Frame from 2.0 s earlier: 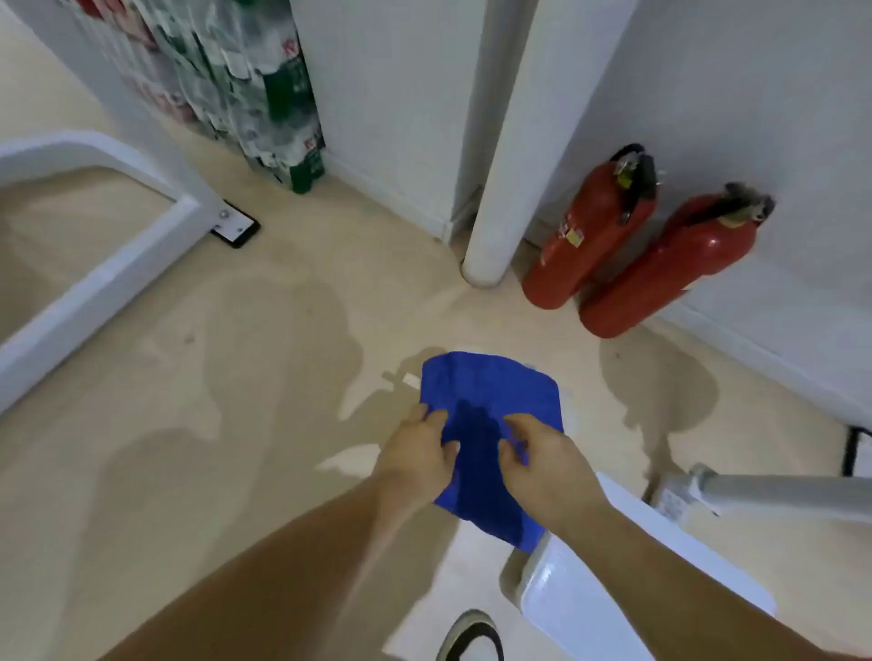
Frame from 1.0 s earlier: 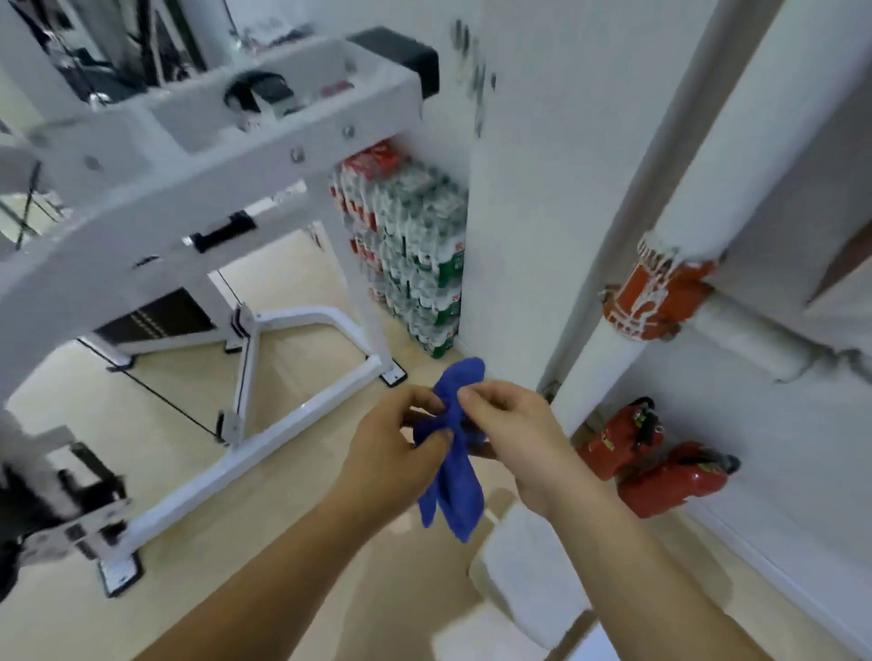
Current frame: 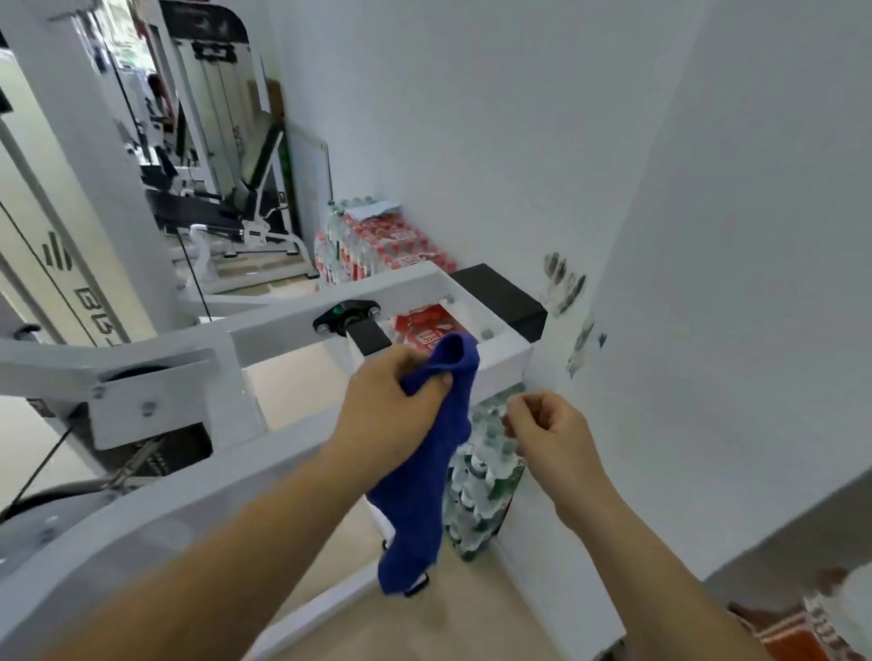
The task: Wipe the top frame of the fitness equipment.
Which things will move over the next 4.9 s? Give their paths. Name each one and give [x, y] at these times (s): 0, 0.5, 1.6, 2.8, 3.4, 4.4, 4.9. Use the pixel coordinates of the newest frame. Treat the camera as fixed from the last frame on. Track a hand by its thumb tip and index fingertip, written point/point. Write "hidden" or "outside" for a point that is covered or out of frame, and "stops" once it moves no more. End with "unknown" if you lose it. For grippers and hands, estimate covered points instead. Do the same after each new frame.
blue towel: [425, 466] [475, 351] [512, 366] [481, 333] [475, 294] [472, 320] [486, 319]
left hand: [445, 374]/[444, 371] [480, 361]/[487, 319] [514, 328]/[501, 339] [491, 292]/[476, 268] [496, 299]/[483, 277] [476, 301]/[456, 301] [495, 327]/[484, 321]
right hand: [513, 399]/[507, 406] [524, 315]/[519, 307] [517, 310]/[508, 299] [510, 274]/[500, 279] [496, 290]/[491, 280] stops

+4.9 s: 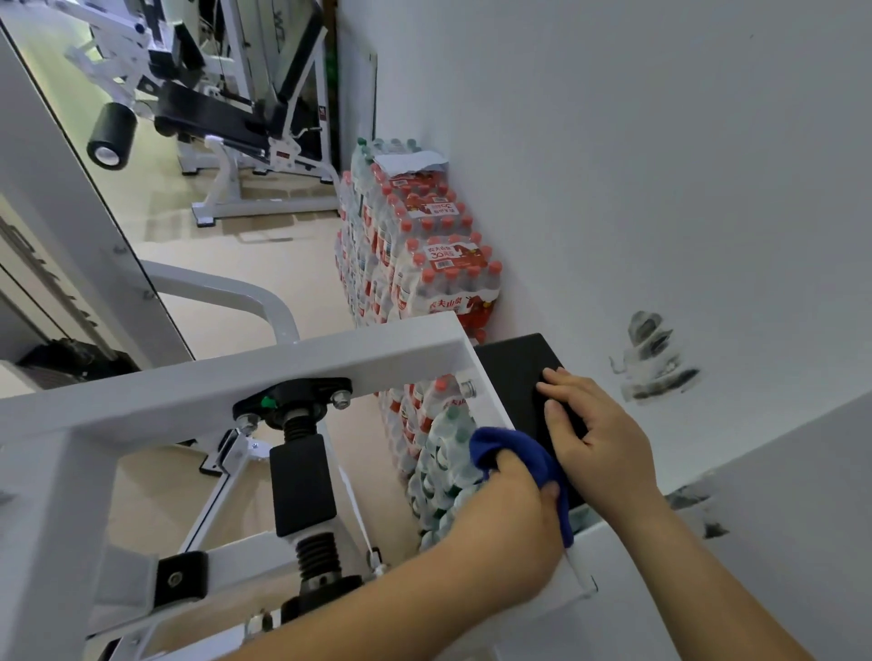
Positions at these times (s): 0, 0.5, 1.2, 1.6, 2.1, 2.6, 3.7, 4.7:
blue towel: [520, 466] [436, 283] [408, 349] [349, 387] [308, 391] [219, 404] [118, 450] [74, 421]
left hand: [533, 500]/[516, 461] [470, 326]/[462, 298] [451, 324]/[437, 300] [360, 326]/[359, 327] [296, 337]/[303, 335] [194, 362]/[195, 358] [45, 385]/[62, 373] [37, 403]/[69, 372]
right hand: [553, 406]/[537, 386] [499, 352]/[495, 365] [480, 356]/[489, 354] [476, 355]/[488, 355] [460, 366]/[471, 357] [324, 348]/[333, 326] [113, 386]/[133, 375] [89, 394]/[112, 370]

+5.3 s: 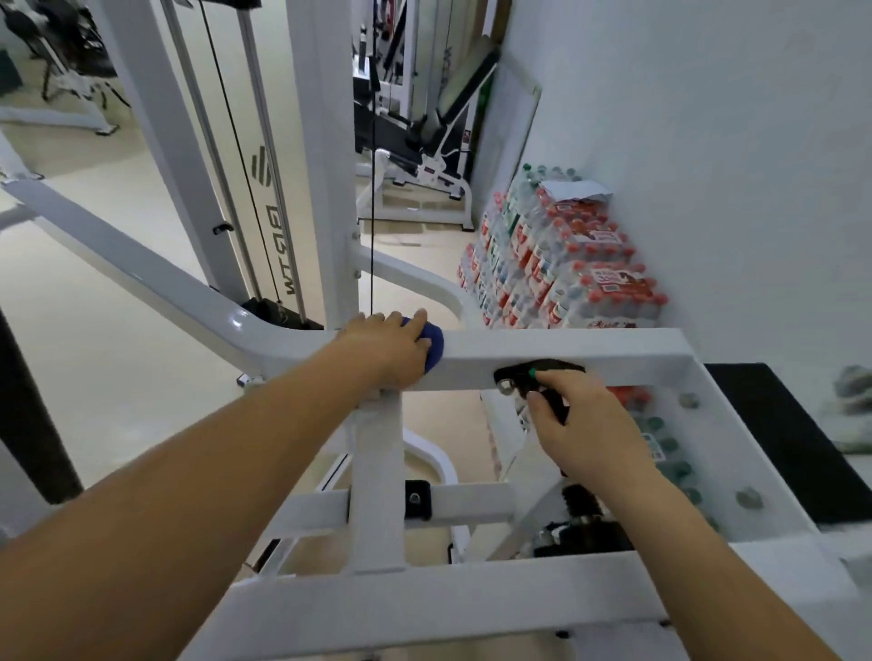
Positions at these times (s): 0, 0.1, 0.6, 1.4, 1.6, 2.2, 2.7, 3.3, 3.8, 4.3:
blue towel: [425, 346] [397, 351] [409, 385] [678, 368] [653, 379] [605, 382] [668, 347] [478, 338] [451, 354] [408, 407]
left hand: [419, 344]/[412, 314] [431, 369]/[437, 326] [422, 442]/[424, 437] [568, 335]/[557, 318] [565, 334]/[565, 312] [562, 337]/[561, 312] [451, 335]/[446, 322] [379, 349]/[387, 323] [373, 341]/[385, 318] [384, 420]/[381, 372]
right hand: [533, 393]/[535, 371] [533, 408]/[532, 385] [537, 447]/[535, 413] [690, 362]/[722, 350] [627, 358]/[634, 374] [633, 356]/[622, 361] [561, 347]/[603, 343] [497, 327]/[510, 343] [456, 342]/[462, 352] [406, 406]/[403, 410]

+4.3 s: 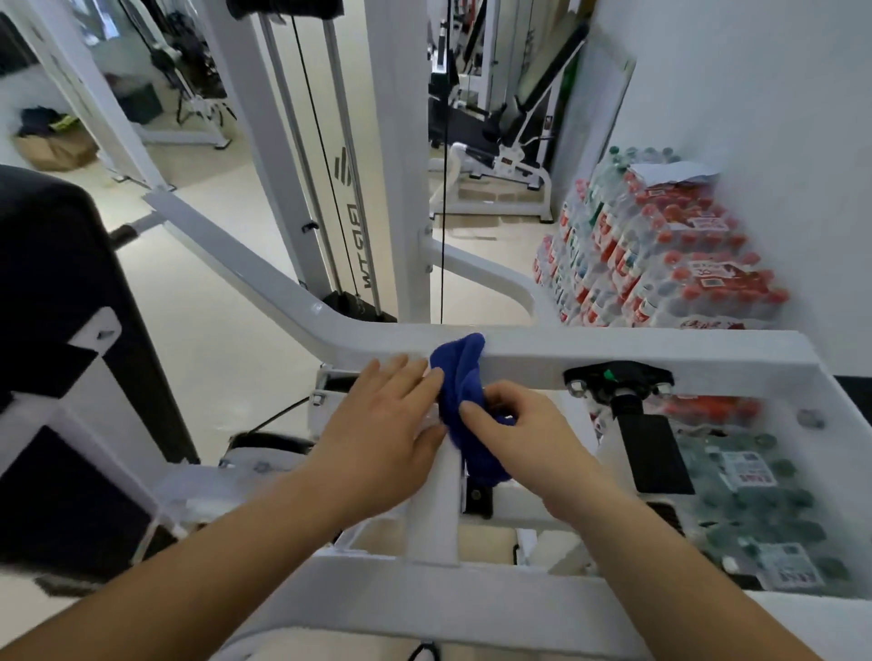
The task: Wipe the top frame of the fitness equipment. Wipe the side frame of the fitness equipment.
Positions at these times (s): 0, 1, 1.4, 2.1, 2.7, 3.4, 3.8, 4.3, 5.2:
blue towel: [467, 403] [480, 428] [480, 489] [420, 492] [511, 548] [734, 567] outside outside outside
left hand: [443, 414]/[443, 367] [441, 461]/[432, 385] [420, 460]/[430, 385] [376, 421]/[414, 390] [476, 546]/[506, 496] outside/[766, 573] outside outside [726, 628]/[719, 571]
right hand: [465, 402]/[462, 405] [479, 401]/[478, 424] [477, 451]/[485, 480] [419, 529]/[415, 509] [507, 573]/[501, 544] outside outside outside outside

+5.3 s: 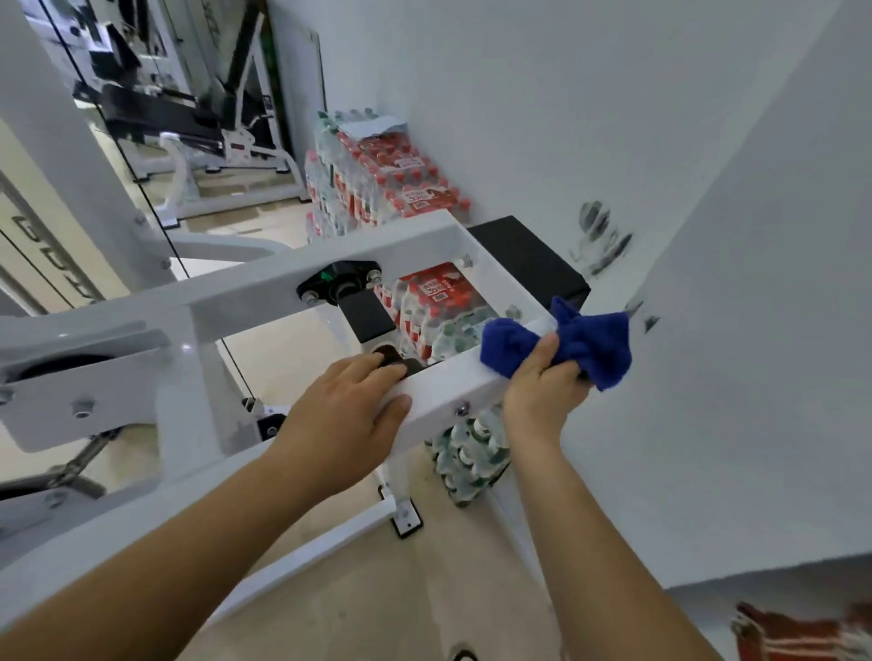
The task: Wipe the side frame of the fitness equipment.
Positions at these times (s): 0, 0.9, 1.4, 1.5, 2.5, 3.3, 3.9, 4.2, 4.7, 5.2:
blue towel: [561, 346] [447, 414] [332, 458] [278, 483] outside outside outside outside outside outside
left hand: [403, 393]/[401, 360] [206, 459]/[240, 441] [48, 550]/[85, 529] [45, 552]/[73, 536] outside outside outside outside outside outside
right hand: [551, 332]/[580, 340] [414, 402]/[453, 399] [289, 464]/[320, 460] [223, 491]/[272, 485] outside outside outside outside outside outside

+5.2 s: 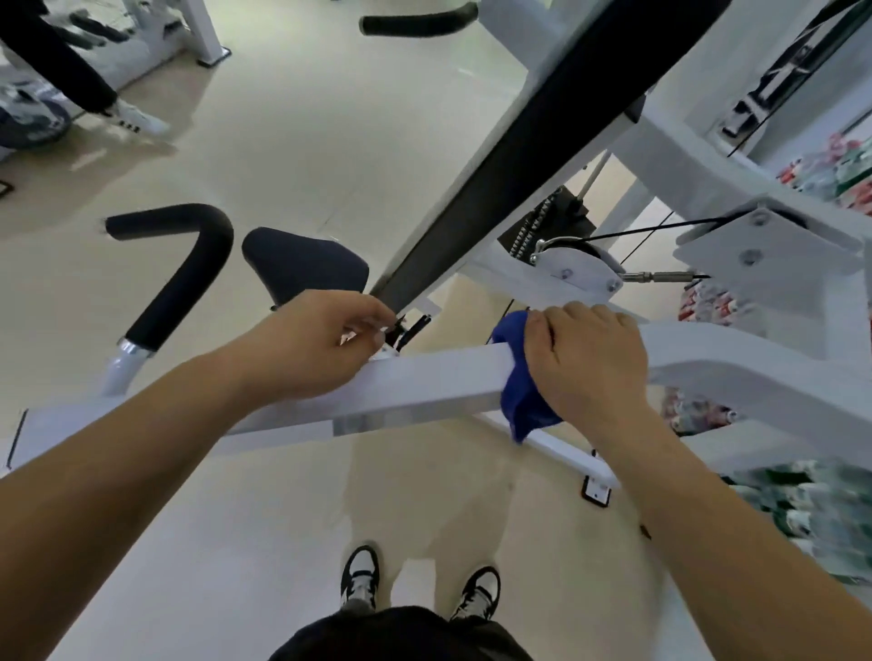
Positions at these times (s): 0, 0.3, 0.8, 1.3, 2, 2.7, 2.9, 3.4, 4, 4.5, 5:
blue towel: [525, 376] [390, 389] [385, 397] [332, 411] [119, 445] [10, 449] [137, 411] [336, 397] [548, 364] [557, 354] [559, 374]
left hand: [376, 330]/[395, 325] [289, 377]/[304, 371] [236, 389]/[248, 376] [160, 382]/[191, 372] [79, 372]/[112, 361] [36, 373]/[73, 359] [13, 352]/[34, 337] [227, 398]/[275, 364] [523, 356]/[552, 325] [550, 345]/[569, 308] [549, 343]/[584, 299]
right hand: [546, 315]/[555, 347] [406, 342]/[423, 366] [389, 344]/[415, 366] [333, 347]/[361, 379] [130, 355]/[169, 396] outside/[56, 407] [154, 359]/[176, 389] [358, 355]/[371, 365] [579, 343]/[575, 323] [591, 338]/[592, 321] [612, 322]/[595, 323]

